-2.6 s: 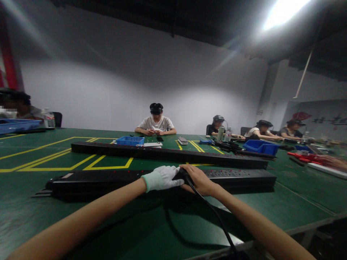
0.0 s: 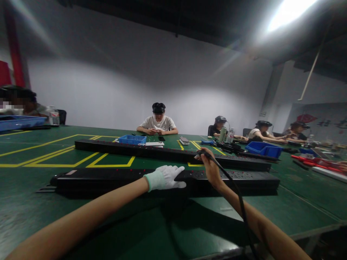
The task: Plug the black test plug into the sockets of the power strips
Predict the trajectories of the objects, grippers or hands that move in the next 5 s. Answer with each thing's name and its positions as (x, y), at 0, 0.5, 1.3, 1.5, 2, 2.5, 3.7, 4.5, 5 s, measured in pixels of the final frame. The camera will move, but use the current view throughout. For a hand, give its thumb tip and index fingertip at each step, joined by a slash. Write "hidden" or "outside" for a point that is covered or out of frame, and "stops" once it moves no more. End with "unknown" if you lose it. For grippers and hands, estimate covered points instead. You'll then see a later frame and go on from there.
black test plug with cable: (201, 154) (178, 168) (173, 167) (173, 168) (172, 172) stops
left hand: (186, 185)/(183, 168) (168, 184)/(171, 167) (166, 183)/(169, 167) (166, 183)/(169, 168) (170, 186)/(168, 169) (172, 184)/(170, 169) (169, 181)/(170, 169) stops
right hand: (202, 156)/(201, 148) (179, 168)/(175, 162) (174, 169)/(170, 165) (174, 171)/(169, 165) (176, 178)/(170, 166) (176, 181)/(171, 167) (174, 182)/(171, 167) (175, 185)/(171, 168) (175, 186)/(171, 168)

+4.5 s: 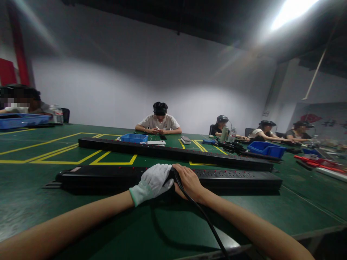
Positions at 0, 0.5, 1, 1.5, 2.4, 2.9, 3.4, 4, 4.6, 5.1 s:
black test plug with cable: (173, 172) (174, 172) (173, 172) (173, 172) (173, 172) (173, 172) (173, 172) (174, 172) (176, 169) (174, 149)
left hand: (170, 180)/(172, 168) (171, 180)/(172, 168) (170, 179)/(171, 168) (170, 178)/(172, 168) (170, 178)/(171, 168) (171, 179)/(171, 168) (170, 179)/(171, 168) (171, 179)/(171, 169) (164, 183)/(168, 166) (146, 182)/(155, 165)
right hand: (177, 184)/(173, 166) (176, 184)/(173, 166) (175, 182)/(172, 166) (174, 181)/(172, 166) (174, 182)/(173, 166) (174, 185)/(172, 166) (173, 182)/(172, 166) (176, 179)/(172, 167) (176, 169)/(175, 165) (173, 151)/(174, 145)

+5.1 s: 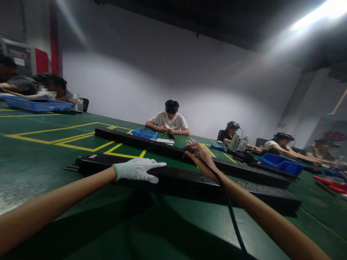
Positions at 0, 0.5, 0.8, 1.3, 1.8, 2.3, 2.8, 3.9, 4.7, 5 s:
black test plug with cable: (188, 150) (175, 165) (171, 169) (173, 170) (175, 172) (199, 178) (198, 175) stops
long black power strip: (180, 181) (180, 181) (180, 181) (180, 181) (181, 182) (203, 186) stops
left hand: (157, 179)/(165, 163) (157, 180)/(165, 163) (158, 180)/(165, 163) (164, 183)/(170, 165) (168, 185)/(171, 165) (194, 191)/(190, 171) (195, 192)/(191, 173) (191, 189)/(193, 172) (191, 180)/(193, 171) (190, 180)/(192, 171)
right hand: (187, 152)/(188, 146) (171, 167)/(172, 161) (173, 172)/(170, 165) (173, 176)/(171, 165) (173, 180)/(179, 159) (196, 185)/(198, 165) (196, 183)/(197, 164) (194, 177)/(194, 169) (195, 177)/(194, 170) (195, 180)/(194, 170)

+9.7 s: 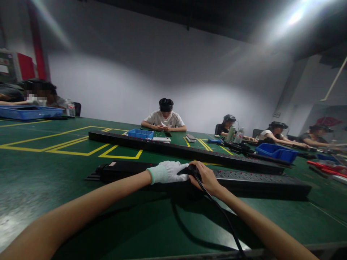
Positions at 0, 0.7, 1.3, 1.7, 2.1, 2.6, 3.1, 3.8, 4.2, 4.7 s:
right hand: (191, 175)/(190, 165) (190, 177)/(189, 165) (189, 177)/(189, 165) (188, 176)/(189, 165) (186, 184)/(189, 165) (186, 182)/(189, 165) (186, 181)/(189, 165) (190, 171)/(189, 164) stops

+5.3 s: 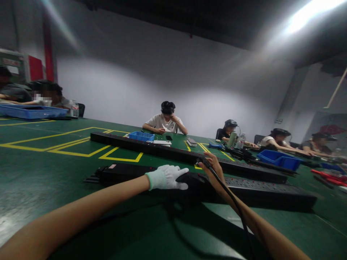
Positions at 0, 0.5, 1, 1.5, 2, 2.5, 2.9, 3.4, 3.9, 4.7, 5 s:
black test plug with cable: (203, 160) (183, 167) (181, 168) (183, 174) (181, 172) (195, 173) stops
long black power strip: (200, 185) (200, 185) (200, 185) (200, 185) (199, 184) (214, 187) stops
left hand: (187, 187)/(187, 169) (175, 184)/(176, 168) (175, 184)/(175, 169) (175, 184)/(177, 168) (176, 186)/(176, 169) (191, 188)/(189, 169) (193, 187)/(191, 168) (194, 188)/(190, 169) (195, 188)/(190, 170) stops
right hand: (201, 162)/(203, 155) (179, 171)/(181, 164) (178, 171)/(180, 165) (178, 175)/(180, 168) (176, 174)/(179, 169) (191, 175)/(194, 171) (194, 176)/(194, 171) stops

